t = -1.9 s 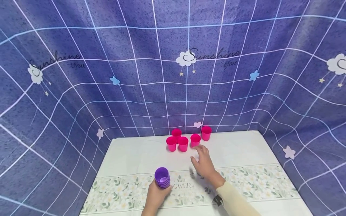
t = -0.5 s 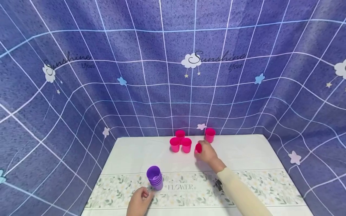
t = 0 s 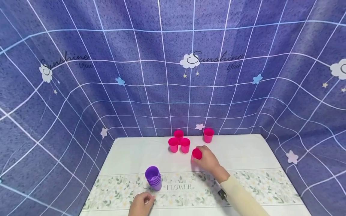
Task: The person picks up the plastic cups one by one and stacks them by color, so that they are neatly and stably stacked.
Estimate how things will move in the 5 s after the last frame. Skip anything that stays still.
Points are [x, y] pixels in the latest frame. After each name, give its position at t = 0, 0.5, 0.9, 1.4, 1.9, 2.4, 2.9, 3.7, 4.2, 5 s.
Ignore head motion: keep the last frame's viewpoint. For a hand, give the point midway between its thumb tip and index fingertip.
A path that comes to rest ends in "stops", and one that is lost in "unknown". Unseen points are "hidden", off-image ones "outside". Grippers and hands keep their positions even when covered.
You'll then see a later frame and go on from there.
pink plastic cup: [196, 155] [195, 166] [192, 176] [188, 180] [187, 181] [186, 183] [185, 184] stops
left hand: [150, 198] [157, 203] [165, 201] [179, 187] [184, 182] [186, 184] [185, 183] [186, 186] stops
right hand: [191, 154] [189, 164] [186, 172] [182, 177] [180, 180] [183, 171] [186, 163] [180, 148] stops

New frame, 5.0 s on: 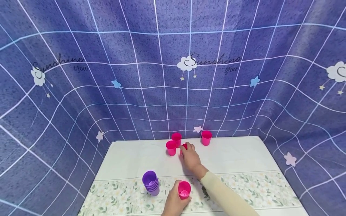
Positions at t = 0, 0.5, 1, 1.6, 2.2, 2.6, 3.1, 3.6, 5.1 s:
pink plastic cup: [183, 149] [188, 153] [189, 155] [186, 165] [183, 177] [184, 182] [182, 185] [182, 187] [184, 189]
right hand: [177, 150] [183, 150] [185, 152] [184, 159] [179, 168] [178, 174] [173, 185] [173, 190] [169, 155]

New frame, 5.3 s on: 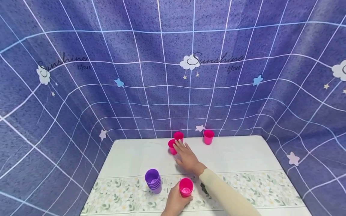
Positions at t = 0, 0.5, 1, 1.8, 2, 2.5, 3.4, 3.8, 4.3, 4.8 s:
pink plastic cup: [172, 147] [173, 147] [174, 151] [180, 153] [180, 154] [182, 158] [184, 165] [186, 170] [187, 179] [186, 185]
right hand: [171, 152] [170, 152] [172, 155] [174, 151] [173, 152] [174, 157] [176, 165] [177, 168] [177, 177] [177, 185]

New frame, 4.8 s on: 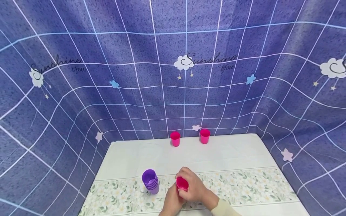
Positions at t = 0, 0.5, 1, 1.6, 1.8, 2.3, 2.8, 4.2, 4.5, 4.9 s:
pink plastic cup: [204, 136] [204, 136] [204, 136] [204, 136] [204, 136] [204, 136] [204, 136] [204, 137] [203, 141] [200, 145]
right hand: [174, 184] [172, 185] [171, 182] [172, 177] [172, 177] [178, 168] [189, 152] [200, 143] [198, 141] [195, 144]

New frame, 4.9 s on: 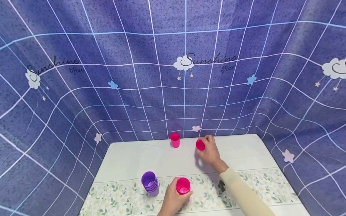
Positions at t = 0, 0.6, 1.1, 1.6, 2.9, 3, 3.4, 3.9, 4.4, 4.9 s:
pink plastic cup: [201, 146] [198, 152] [197, 155] [194, 162] [183, 182] stops
right hand: [195, 145] [191, 149] [191, 152] [188, 156] [174, 180] [174, 181] [172, 184] [173, 181] [179, 169] [177, 159]

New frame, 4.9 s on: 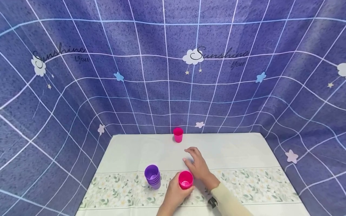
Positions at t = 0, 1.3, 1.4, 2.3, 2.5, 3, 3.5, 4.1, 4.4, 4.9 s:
pink plastic cup: [178, 135] [178, 134] [179, 135] [181, 140] [182, 141] [183, 144] [185, 147] [187, 152] [187, 156] [189, 162]
right hand: [181, 155] [174, 138] [176, 139] [175, 138] [176, 139] [177, 144] [178, 147] [178, 151] [178, 155] [179, 159]

